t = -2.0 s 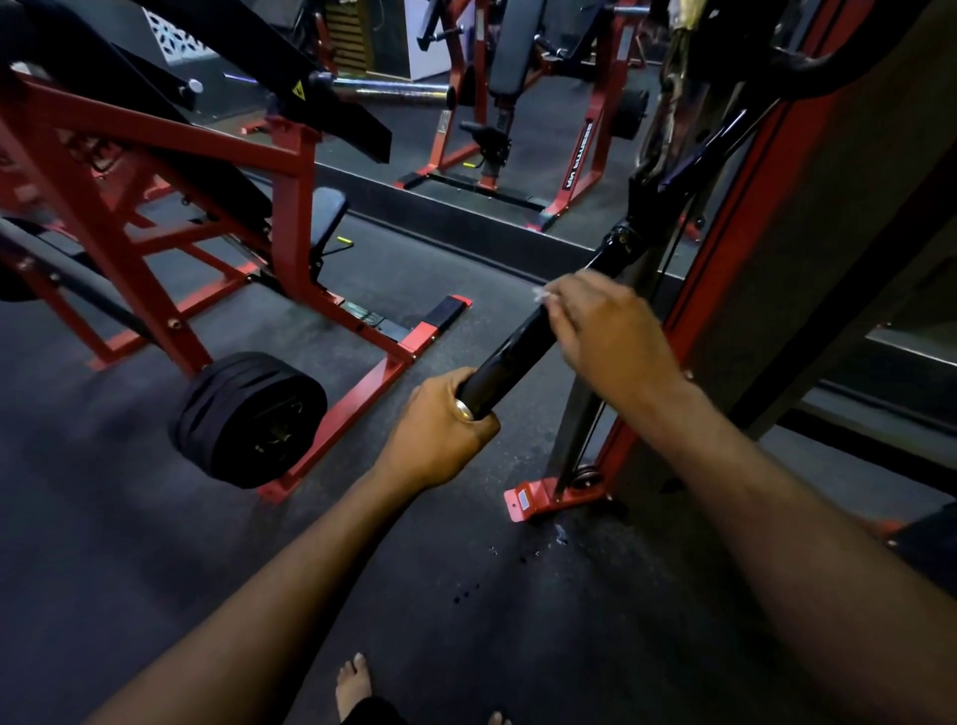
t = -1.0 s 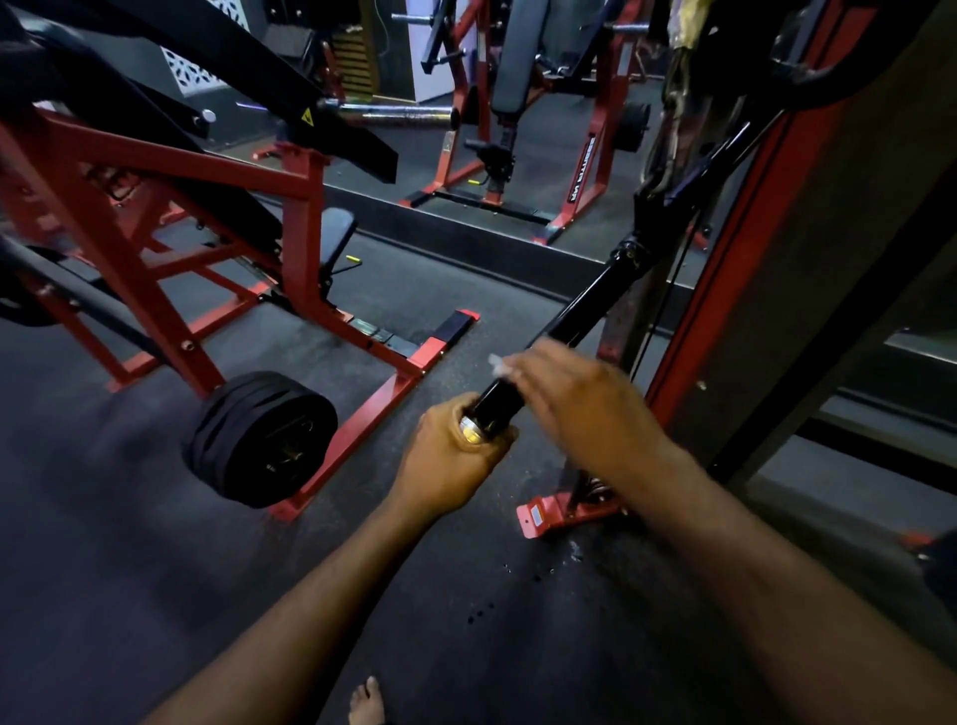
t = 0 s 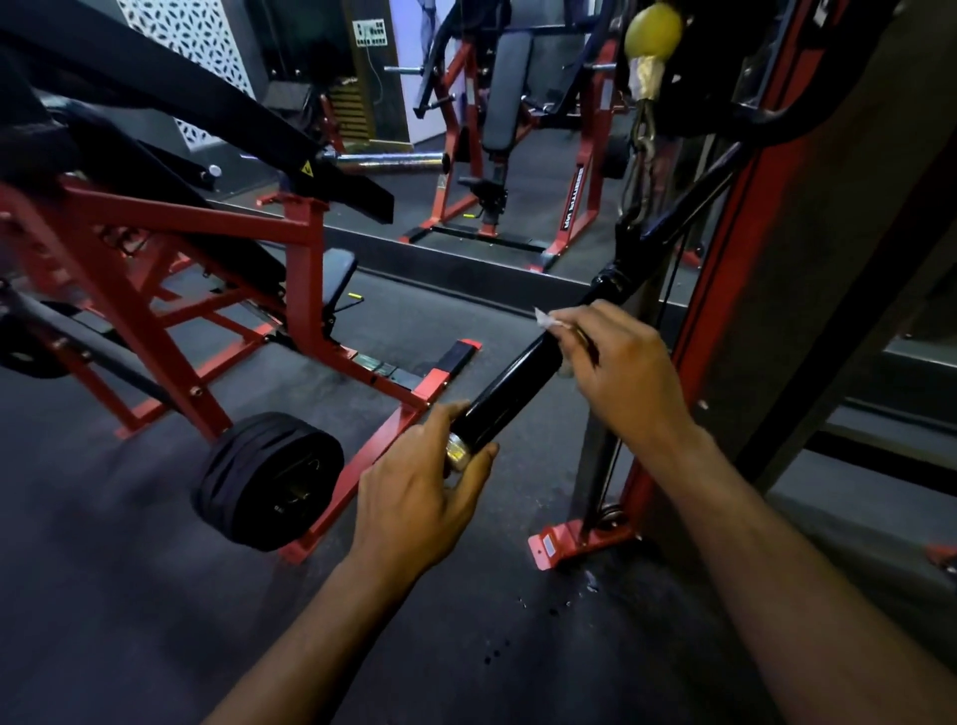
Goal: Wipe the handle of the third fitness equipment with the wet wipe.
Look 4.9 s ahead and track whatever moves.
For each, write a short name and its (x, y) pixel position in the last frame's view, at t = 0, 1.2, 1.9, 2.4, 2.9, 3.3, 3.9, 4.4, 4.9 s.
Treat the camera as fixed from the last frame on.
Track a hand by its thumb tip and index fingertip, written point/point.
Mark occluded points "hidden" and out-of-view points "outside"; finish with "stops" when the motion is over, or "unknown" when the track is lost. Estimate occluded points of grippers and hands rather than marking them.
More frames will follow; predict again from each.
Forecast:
white wet wipe: (549, 320) (487, 354) (379, 412) (436, 361) (517, 307) (417, 396) (528, 329) (418, 398) (418, 377)
glossy black straight cable bar: (628, 269) (596, 274) (577, 269) (582, 273) stops
left hand: (493, 445)/(474, 406) (441, 439)/(447, 432) (370, 406)/(393, 432) (370, 398)/(391, 429) (391, 408)/(412, 438) (409, 430)/(406, 419) (398, 404)/(416, 452) (383, 397)/(416, 440) (384, 398)/(406, 438)
right hand: (560, 325)/(558, 317) (504, 352)/(501, 353) (392, 427)/(380, 405) (444, 377)/(438, 355) (528, 313)/(518, 294) (429, 409)/(420, 381) (534, 341)/(534, 319) (430, 417)/(427, 389) (423, 389)/(422, 373)

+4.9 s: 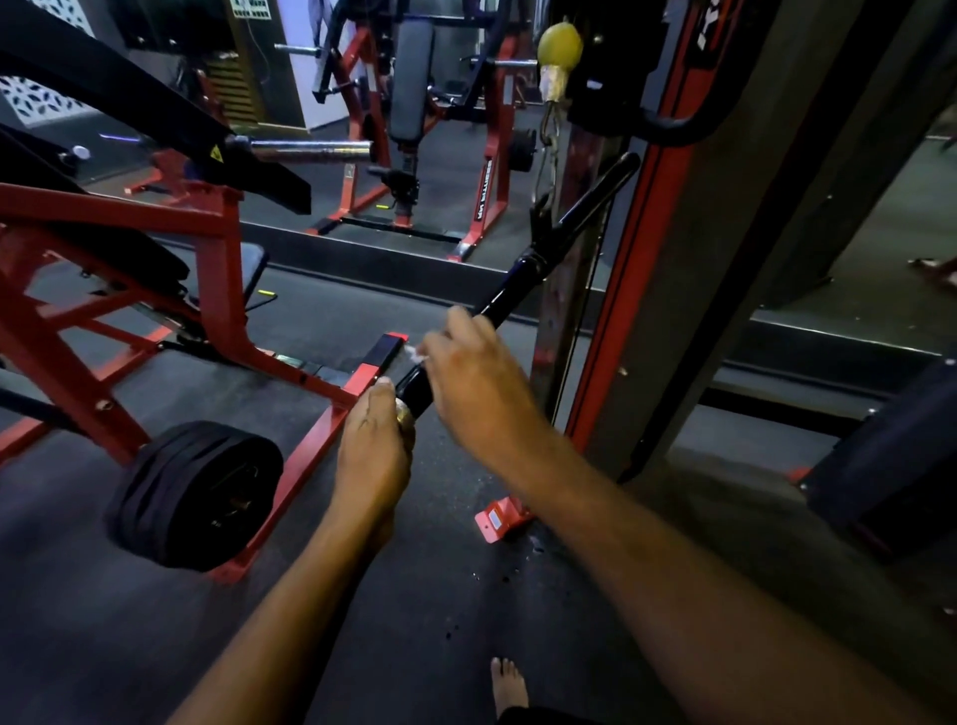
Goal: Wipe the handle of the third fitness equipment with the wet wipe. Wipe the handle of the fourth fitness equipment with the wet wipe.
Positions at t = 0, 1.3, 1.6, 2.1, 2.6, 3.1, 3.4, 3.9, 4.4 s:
white wet wipe: (414, 354) (513, 339) (515, 302) (418, 413) (482, 427) (853, 558) outside hidden outside
left hand: (384, 377)/(410, 410) (394, 390)/(408, 404) (388, 386)/(404, 412) (380, 388)/(406, 414) (466, 430)/(503, 439) (844, 576)/(868, 542) outside unknown
right hand: (420, 364)/(417, 351) (509, 342)/(514, 339) (515, 311)/(513, 305) (419, 428)/(417, 421) (486, 422)/(483, 416) (883, 587)/(892, 566) outside unknown

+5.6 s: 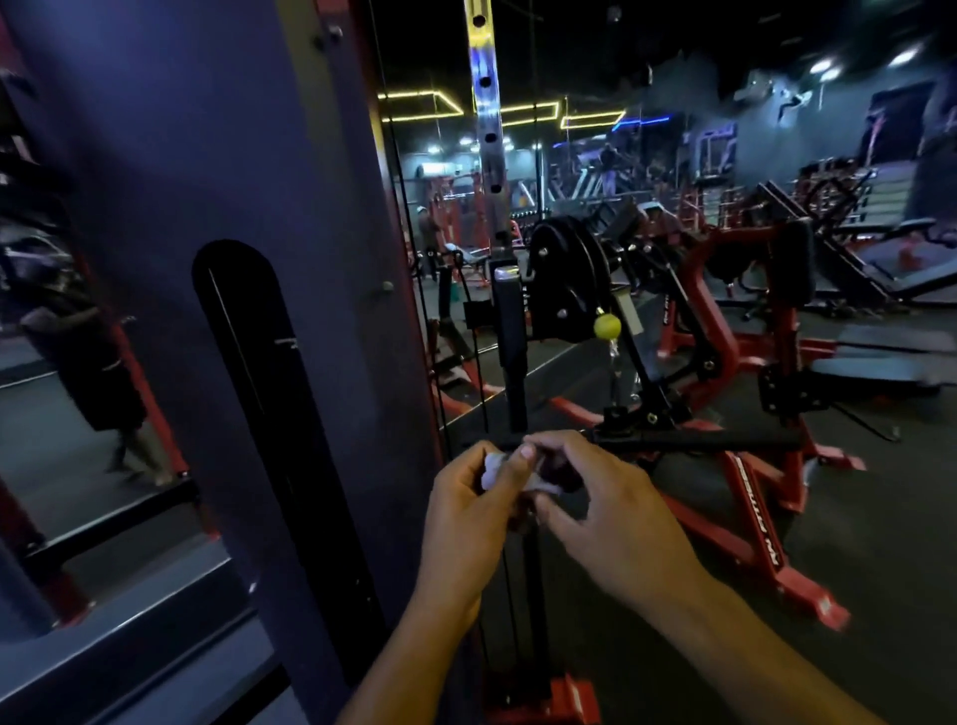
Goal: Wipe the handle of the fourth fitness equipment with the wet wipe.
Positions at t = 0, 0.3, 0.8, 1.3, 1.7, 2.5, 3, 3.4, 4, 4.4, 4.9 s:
white wet wipe: (508, 472) (526, 413) (541, 334) (530, 289) (520, 293) (523, 290) (518, 286) (521, 287) (519, 307) (519, 295) (514, 330)
left hand: (526, 449)/(521, 486) (531, 403)/(520, 386) (544, 312)/(536, 334) (516, 245)/(523, 255) (504, 248)/(522, 262) (498, 249)/(518, 266) (500, 251)/(518, 273) (516, 246)/(494, 287) (510, 247)/(499, 285) (505, 252)/(506, 282) (508, 252)/(510, 281)
right hand: (529, 504)/(521, 444) (541, 411)/(538, 421) (542, 343)/(543, 330) (529, 299)/(531, 289) (525, 287)/(524, 281) (529, 294)/(526, 277) (528, 285)/(524, 280) (530, 286)/(526, 279) (527, 305)/(523, 300) (525, 297)/(523, 292) (522, 334)/(521, 327)

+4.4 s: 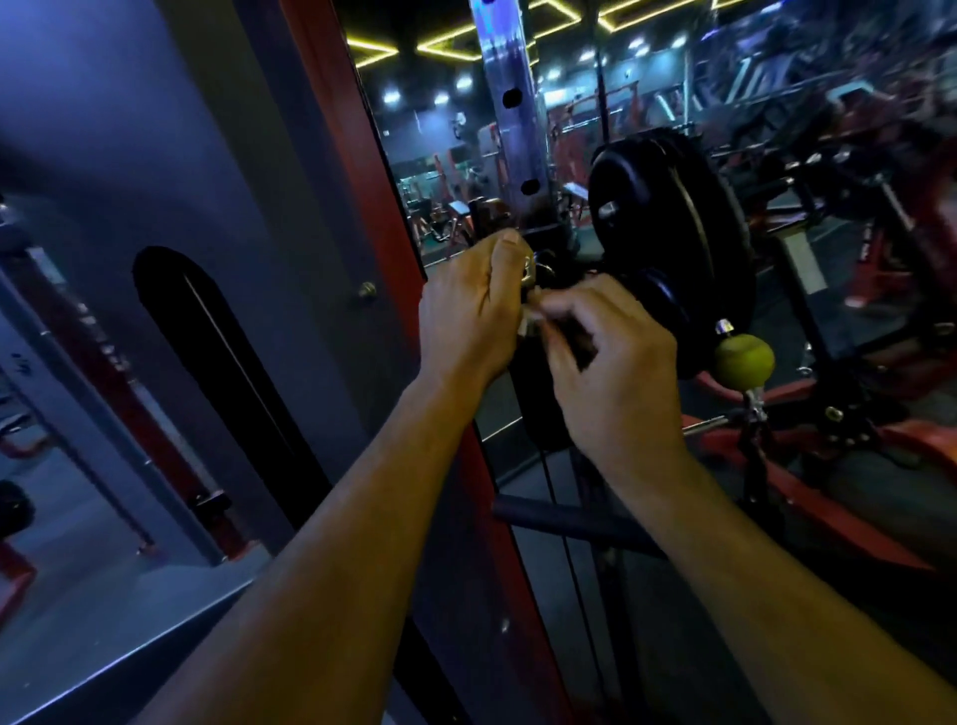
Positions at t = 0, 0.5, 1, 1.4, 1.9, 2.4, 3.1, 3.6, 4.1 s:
white wet wipe: (529, 317) (523, 385) (547, 400) (554, 404) (555, 405) (558, 443) (569, 439) (575, 406) (565, 391)
left hand: (500, 230)/(518, 285) (501, 232)/(521, 284) (519, 249)/(521, 281) (520, 272)/(520, 262) (518, 273)/(512, 258) (514, 276)/(500, 258) stops
right hand: (543, 321)/(538, 310) (541, 392)/(537, 380) (561, 398)/(553, 380) (567, 401)/(563, 380) (571, 406)/(568, 385) (579, 442)/(574, 423) (587, 433)/(572, 412) (589, 407)/(572, 400) (582, 386)/(564, 380)

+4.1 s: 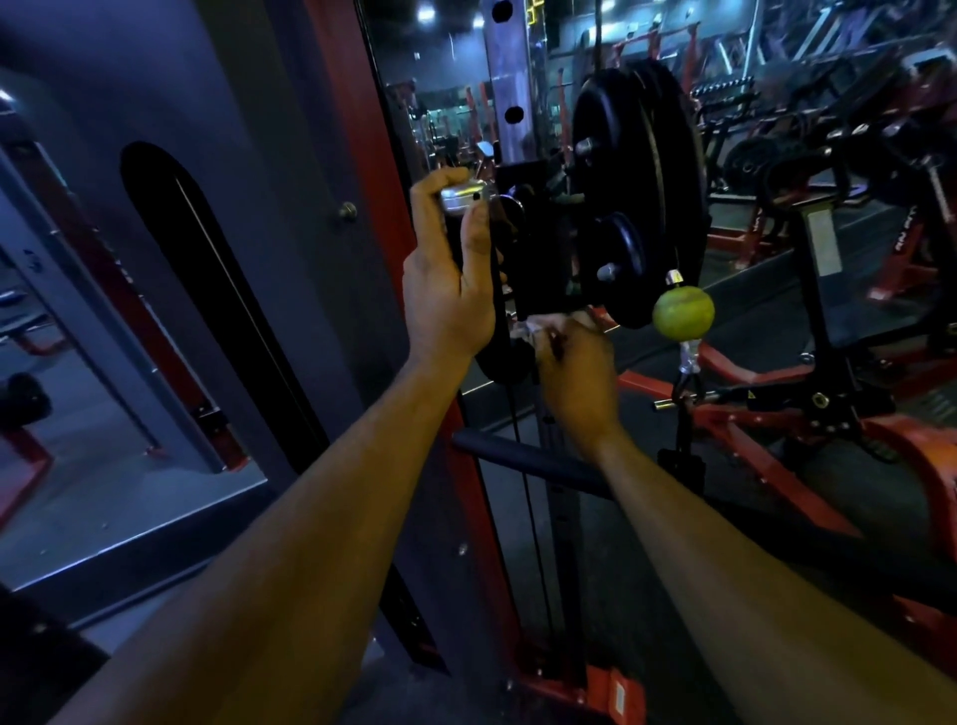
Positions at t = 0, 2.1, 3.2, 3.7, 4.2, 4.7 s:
white wet wipe: (525, 330) (517, 328) (543, 316) (553, 341) (521, 339) (477, 336)
left hand: (466, 206)/(455, 185) (457, 207)/(451, 182) (461, 211)/(454, 184) (480, 232)/(479, 206) (461, 339)/(494, 323) (457, 364)/(502, 329)
right hand: (541, 326)/(526, 320) (536, 340)/(514, 340) (551, 314)/(551, 315) (547, 338)/(546, 346) (524, 382)/(527, 372) (484, 325)/(494, 325)

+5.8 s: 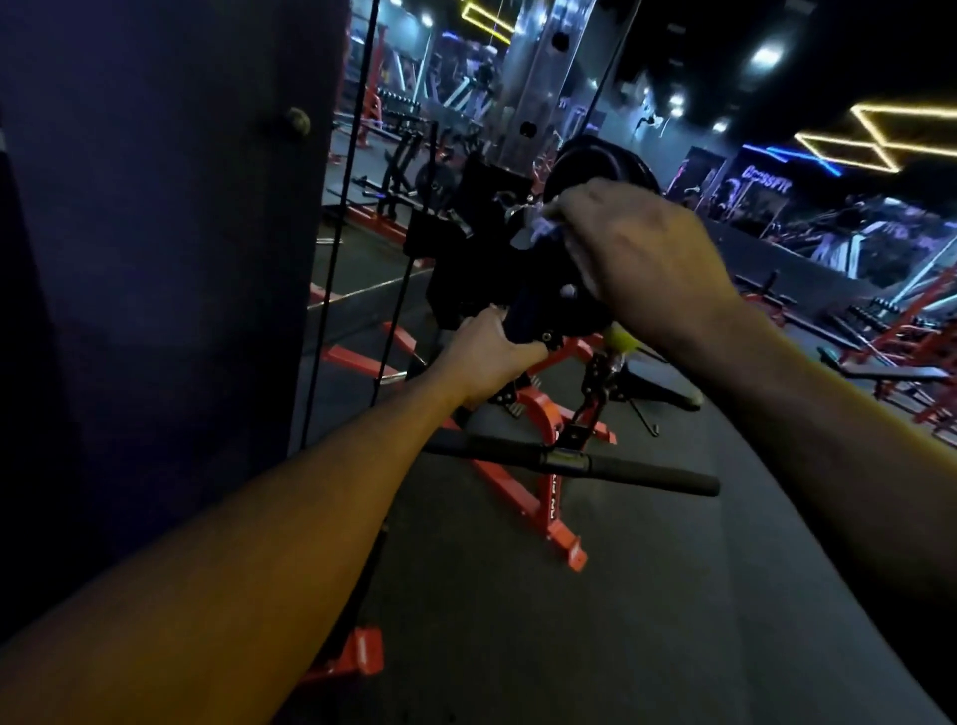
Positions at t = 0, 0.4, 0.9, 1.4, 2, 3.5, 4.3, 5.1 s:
white wet wipe: (534, 229) (523, 236) (540, 248) (530, 242) hidden hidden (518, 296) (497, 315)
left hand: (543, 352)/(515, 358) (541, 352)/(512, 355) (537, 355)/(511, 354) (538, 354)/(511, 358) (540, 351)/(526, 347) (540, 360)/(513, 360) (541, 367)/(520, 365) (500, 405)/(499, 321)
right hand: (569, 234)/(563, 210) (548, 234)/(550, 213) (558, 242)/(535, 244) (548, 235)/(536, 233) (517, 305)/(515, 298) (534, 260)/(545, 267) (547, 268)/(542, 273) (535, 312)/(508, 316)

